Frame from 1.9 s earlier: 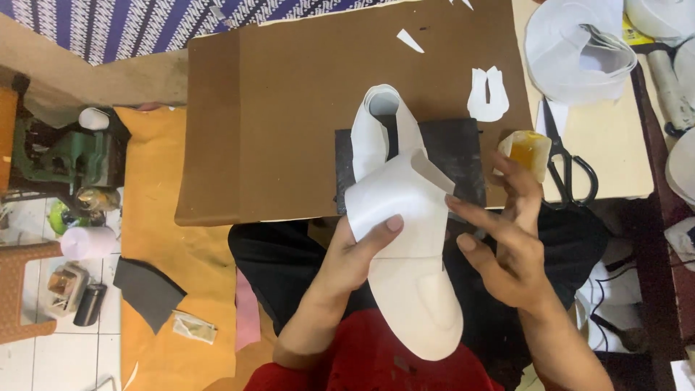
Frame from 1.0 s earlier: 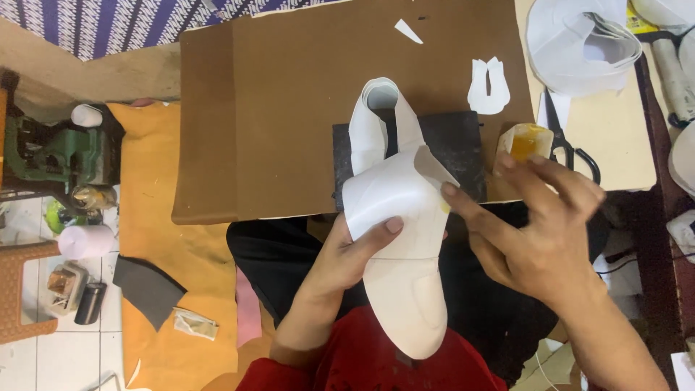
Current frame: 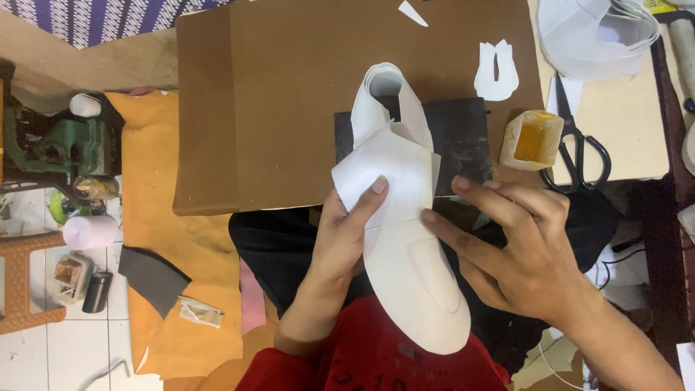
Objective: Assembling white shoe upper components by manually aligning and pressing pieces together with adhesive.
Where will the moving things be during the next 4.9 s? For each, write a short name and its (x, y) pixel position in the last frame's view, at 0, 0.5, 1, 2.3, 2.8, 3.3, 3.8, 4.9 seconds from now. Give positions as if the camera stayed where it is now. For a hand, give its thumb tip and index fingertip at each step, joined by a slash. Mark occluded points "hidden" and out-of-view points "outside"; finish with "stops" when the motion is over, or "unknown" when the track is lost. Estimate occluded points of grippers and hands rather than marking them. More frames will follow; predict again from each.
white shoe upper: (406, 234) (407, 199) (401, 199) (390, 218) (376, 173) (372, 178) stops
left hand: (378, 188)/(376, 170) (391, 203)/(405, 183) (398, 208)/(406, 189) (347, 181)/(361, 177) (358, 202)/(381, 167) (350, 199)/(376, 165) (341, 191)/(371, 158) (336, 189)/(367, 163)
right hand: (464, 241)/(429, 215) (438, 207)/(446, 165) (430, 213)/(427, 174) (428, 213)/(436, 193) (409, 194)/(433, 154) (409, 199)/(413, 163) (408, 220)/(412, 192) (410, 228)/(402, 206)

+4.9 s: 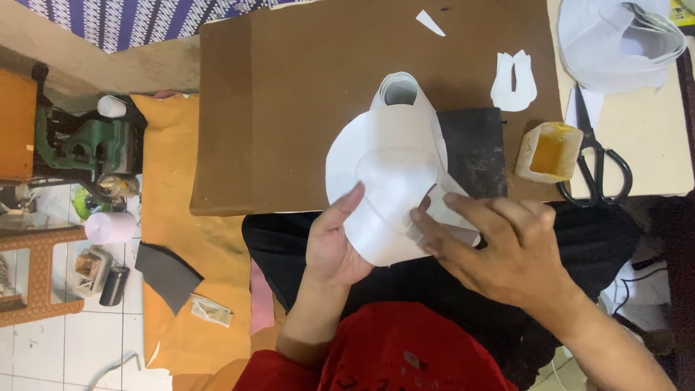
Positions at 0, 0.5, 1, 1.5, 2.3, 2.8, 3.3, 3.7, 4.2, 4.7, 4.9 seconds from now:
white shoe upper: (389, 187) (406, 168) (391, 170) (397, 165) (419, 191) (422, 193) (417, 192) (409, 195) (400, 179) (385, 161) (372, 126)
left hand: (353, 194)/(385, 169) (402, 207)/(406, 182) (384, 190)/(390, 177) (393, 201)/(394, 187) (414, 222)/(417, 216) (416, 221)/(419, 219) (408, 208)/(411, 203) (397, 200)/(407, 190) (376, 185)/(384, 168) (308, 141)/(331, 159) (299, 118)/(311, 107)
right hand: (427, 237)/(419, 215) (438, 226)/(455, 212) (534, 162)/(558, 155) (557, 170)/(571, 169) (466, 233)/(442, 211) (468, 218)/(448, 198) (453, 243)/(443, 223) (449, 251)/(444, 242) (457, 258)/(489, 232) (420, 148)/(442, 81) (412, 98)/(439, 38)

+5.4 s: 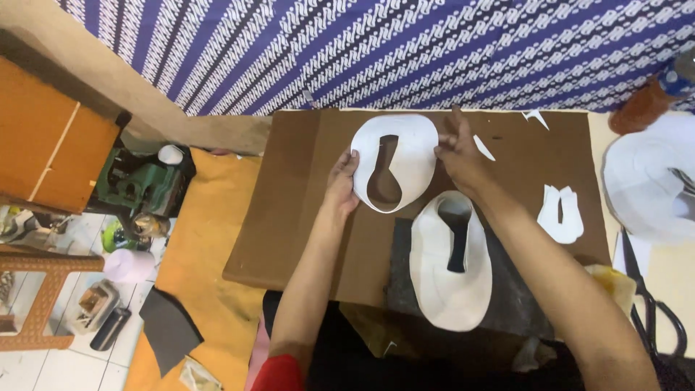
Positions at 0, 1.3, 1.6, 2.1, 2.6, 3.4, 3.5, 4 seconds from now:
white shoe upper: (395, 161) (299, 158) (296, 156) (292, 156) (303, 142) stops
white shoe upper: (452, 263) (452, 263) (452, 263) (452, 263) (452, 263) (469, 270) (469, 269) (484, 267)
left hand: (355, 152)/(356, 145) (260, 167)/(258, 164) (257, 165)/(255, 164) (310, 181)/(255, 171) (358, 216)/(317, 202) (461, 269)/(428, 255) (460, 267)/(425, 253) (455, 260)/(485, 241)
right hand: (438, 150)/(456, 109) (317, 149)/(340, 122) (320, 151)/(340, 120) (326, 165)/(345, 136) (514, 292)/(544, 263) (612, 332)/(629, 326) (618, 335)/(627, 326) (639, 368)/(656, 355)

